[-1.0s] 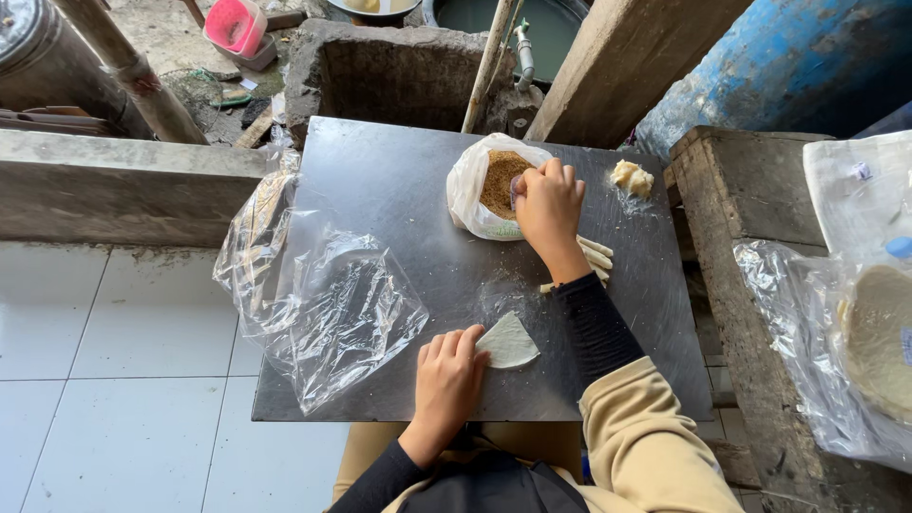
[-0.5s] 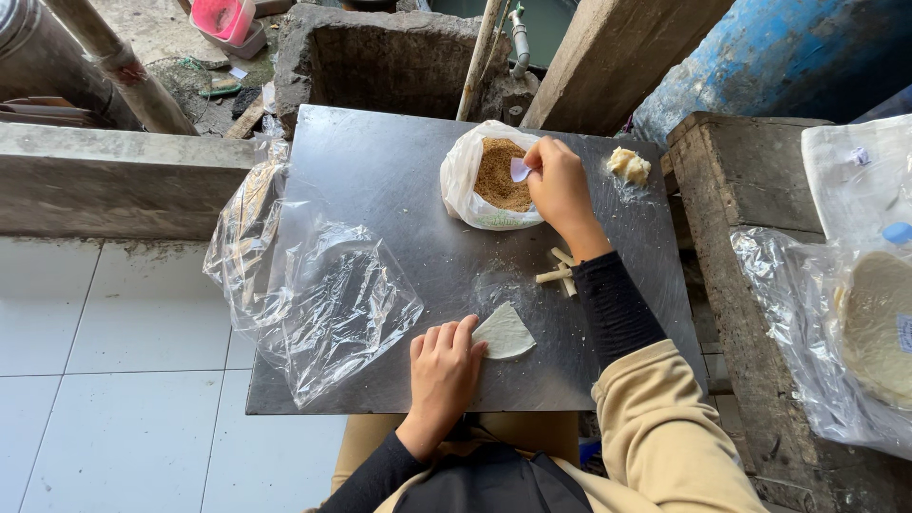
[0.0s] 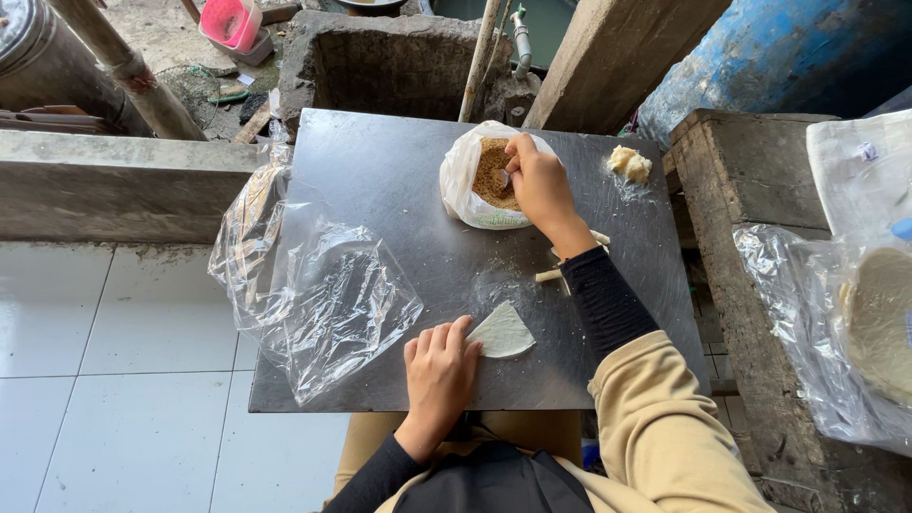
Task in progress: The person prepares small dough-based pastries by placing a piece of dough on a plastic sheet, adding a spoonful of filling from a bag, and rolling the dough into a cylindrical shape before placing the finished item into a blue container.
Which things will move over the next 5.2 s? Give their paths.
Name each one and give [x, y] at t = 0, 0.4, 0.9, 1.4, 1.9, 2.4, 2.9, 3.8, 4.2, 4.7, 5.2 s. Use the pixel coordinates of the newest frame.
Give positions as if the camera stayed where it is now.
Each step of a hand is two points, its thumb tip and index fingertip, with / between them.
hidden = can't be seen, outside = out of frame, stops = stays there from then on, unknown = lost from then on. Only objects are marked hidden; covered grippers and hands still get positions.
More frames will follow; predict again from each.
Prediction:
small white paper scoop: [506, 177] [525, 189] [500, 332] [529, 263] [557, 197] [516, 184] stops
left hand: [475, 342]/[465, 318] [469, 343]/[467, 319] [467, 348]/[464, 317] [474, 341]/[472, 312] [486, 337]/[485, 307] [489, 339]/[487, 304] [493, 343]/[494, 305] [488, 347]/[496, 327] [493, 338]/[490, 317] [492, 341]/[498, 319] [483, 333]/[493, 308]
right hand: [515, 166]/[512, 149] [540, 185]/[550, 162] [514, 324]/[509, 311] [512, 353]/[504, 338] [568, 191]/[566, 178] [538, 281]/[538, 275] [528, 344]/[534, 341] [500, 365]/[502, 345] [503, 337]/[501, 333] [506, 340]/[511, 332] [508, 344]/[511, 335]

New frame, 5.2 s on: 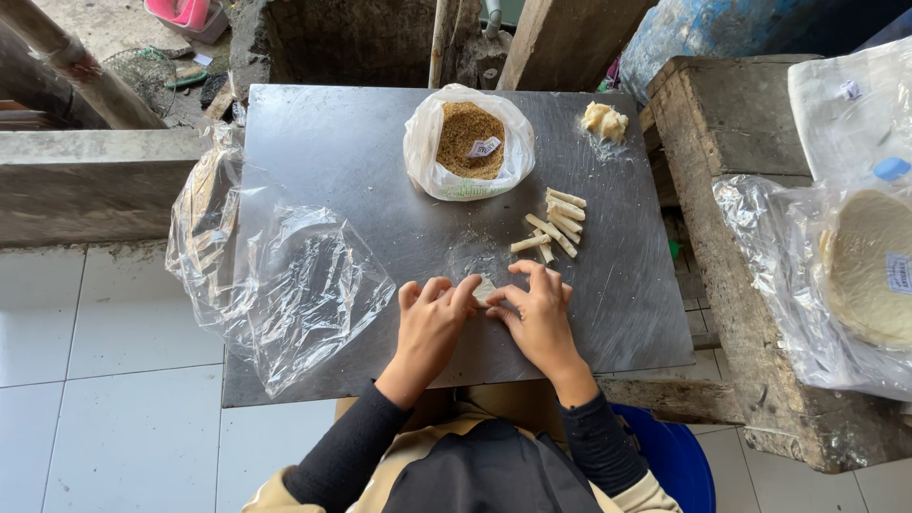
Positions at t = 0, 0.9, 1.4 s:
left hand: [464, 301]/[472, 275] [473, 305]/[454, 271] [478, 295]/[469, 256]
right hand: [490, 311]/[493, 301] [487, 298]/[493, 294] [534, 227]/[562, 197]

